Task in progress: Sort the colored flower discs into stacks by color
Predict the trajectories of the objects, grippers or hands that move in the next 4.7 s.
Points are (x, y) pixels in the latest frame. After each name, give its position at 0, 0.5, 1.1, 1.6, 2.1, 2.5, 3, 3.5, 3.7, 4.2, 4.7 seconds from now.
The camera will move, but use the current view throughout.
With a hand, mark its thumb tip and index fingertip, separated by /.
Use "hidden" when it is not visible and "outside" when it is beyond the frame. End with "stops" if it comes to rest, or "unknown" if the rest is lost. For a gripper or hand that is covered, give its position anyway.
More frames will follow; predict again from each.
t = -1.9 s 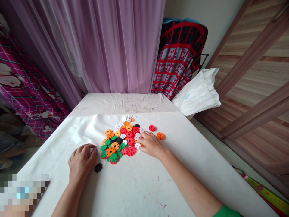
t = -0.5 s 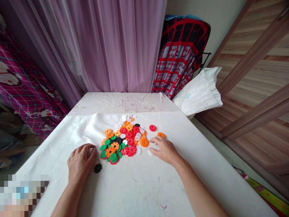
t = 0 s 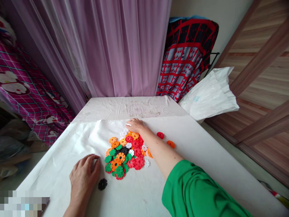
orange flower disc: (153, 153) (153, 153) (154, 151) (171, 143) (171, 143) (172, 144) hidden hidden hidden hidden hidden
orange flower disc: hidden hidden hidden (151, 150) (151, 150) (151, 150) (164, 144) (171, 143) stops
orange flower disc: hidden hidden hidden hidden hidden hidden (151, 150) (151, 150) (151, 150) (151, 150) (156, 146)
right hand: (126, 126)/(126, 124) (148, 139)/(143, 137) (156, 154)/(154, 147) (171, 147)/(171, 137) (170, 147)/(170, 137) (154, 153)/(155, 151) (162, 148)/(161, 144) (171, 146)/(170, 137) (171, 146)/(169, 137) (154, 153)/(153, 149) (156, 149)/(155, 142)

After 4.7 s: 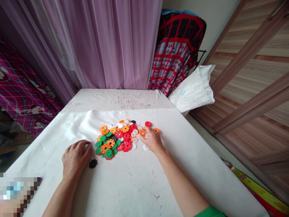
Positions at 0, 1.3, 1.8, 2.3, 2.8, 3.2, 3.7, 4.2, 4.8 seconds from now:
orange flower disc: (143, 133) (156, 130) stops
white flower disc: hidden (140, 132) (139, 131) (146, 132) (147, 146) (146, 146) (146, 147) (146, 147) hidden
white flower disc: hidden hidden hidden hidden hidden (139, 135) (139, 134) (141, 132) (148, 144)
right hand: (143, 135)/(142, 129) (139, 134)/(137, 131) (137, 134)/(136, 128) (143, 136)/(142, 130) (148, 148)/(144, 140) (148, 149)/(142, 141) (142, 137)/(139, 134) (141, 136)/(139, 131) (148, 148)/(146, 139)

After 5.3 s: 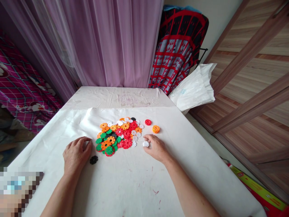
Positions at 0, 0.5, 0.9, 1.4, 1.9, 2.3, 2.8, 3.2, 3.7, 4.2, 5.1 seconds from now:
white flower disc: (139, 135) (139, 135) (139, 135) (148, 141) (146, 143) (146, 143) (146, 144) (145, 145) hidden hidden hidden
white flower disc: hidden hidden hidden (135, 138) (135, 138) (135, 138) (135, 138) (144, 136) (147, 142) stops
white flower disc: hidden hidden hidden hidden (134, 133) (134, 133) (134, 133) (134, 133) (134, 133) (134, 133) (150, 137)
right hand: (147, 147)/(143, 138) (144, 139)/(141, 135) (139, 137)/(137, 131) (150, 145)/(146, 134) (149, 146)/(144, 135) (147, 146)/(142, 138) (134, 140)/(135, 136) (142, 139)/(142, 133) (147, 146)/(145, 136) (146, 142)/(142, 135) (150, 141)/(147, 132)

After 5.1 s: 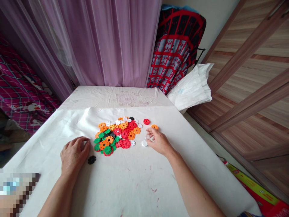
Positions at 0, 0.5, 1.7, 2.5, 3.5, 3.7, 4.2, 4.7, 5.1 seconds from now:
white flower disc: (149, 136) (145, 142) hidden hidden hidden hidden hidden hidden hidden
red flower disc: hidden (126, 143) (126, 143) (126, 143) (148, 120) stops
right hand: (148, 140)/(145, 132) (148, 145)/(143, 137) (150, 140)/(149, 130) (134, 145)/(130, 142) (148, 122)/(146, 114) (147, 123)/(145, 115) (145, 123)/(144, 116) (145, 122)/(142, 121) (138, 124)/(135, 122)

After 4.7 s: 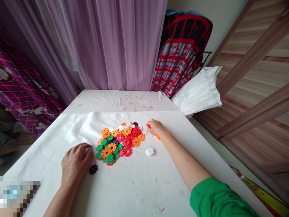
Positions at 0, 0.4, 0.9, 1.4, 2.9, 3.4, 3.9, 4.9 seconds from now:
red flower disc: hidden (136, 131) (136, 131) (152, 124) hidden hidden hidden hidden
red flower disc: hidden hidden hidden (135, 130) (152, 123) (151, 126) (151, 126) hidden
red flower disc: hidden hidden hidden hidden hidden (136, 130) (135, 131) (152, 125)
right hand: (149, 128)/(146, 127) (141, 130)/(139, 127) (137, 134)/(136, 132) (152, 126)/(150, 122) (151, 127)/(149, 122) (151, 128)/(149, 123) (137, 134)/(134, 129) (152, 127)/(151, 123)

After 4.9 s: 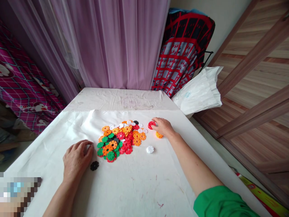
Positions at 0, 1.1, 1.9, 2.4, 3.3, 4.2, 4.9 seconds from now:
orange flower disc: (142, 136) (142, 136) (157, 126) (160, 131) (161, 132) (161, 133) hidden
orange flower disc: hidden hidden (136, 141) (136, 141) (136, 141) (137, 141) (161, 130)
right hand: (152, 126)/(151, 121) (151, 139)/(147, 136) (156, 130)/(154, 126) (160, 134)/(157, 126) (158, 135)/(154, 127) (137, 144)/(138, 137) (159, 134)/(159, 129)

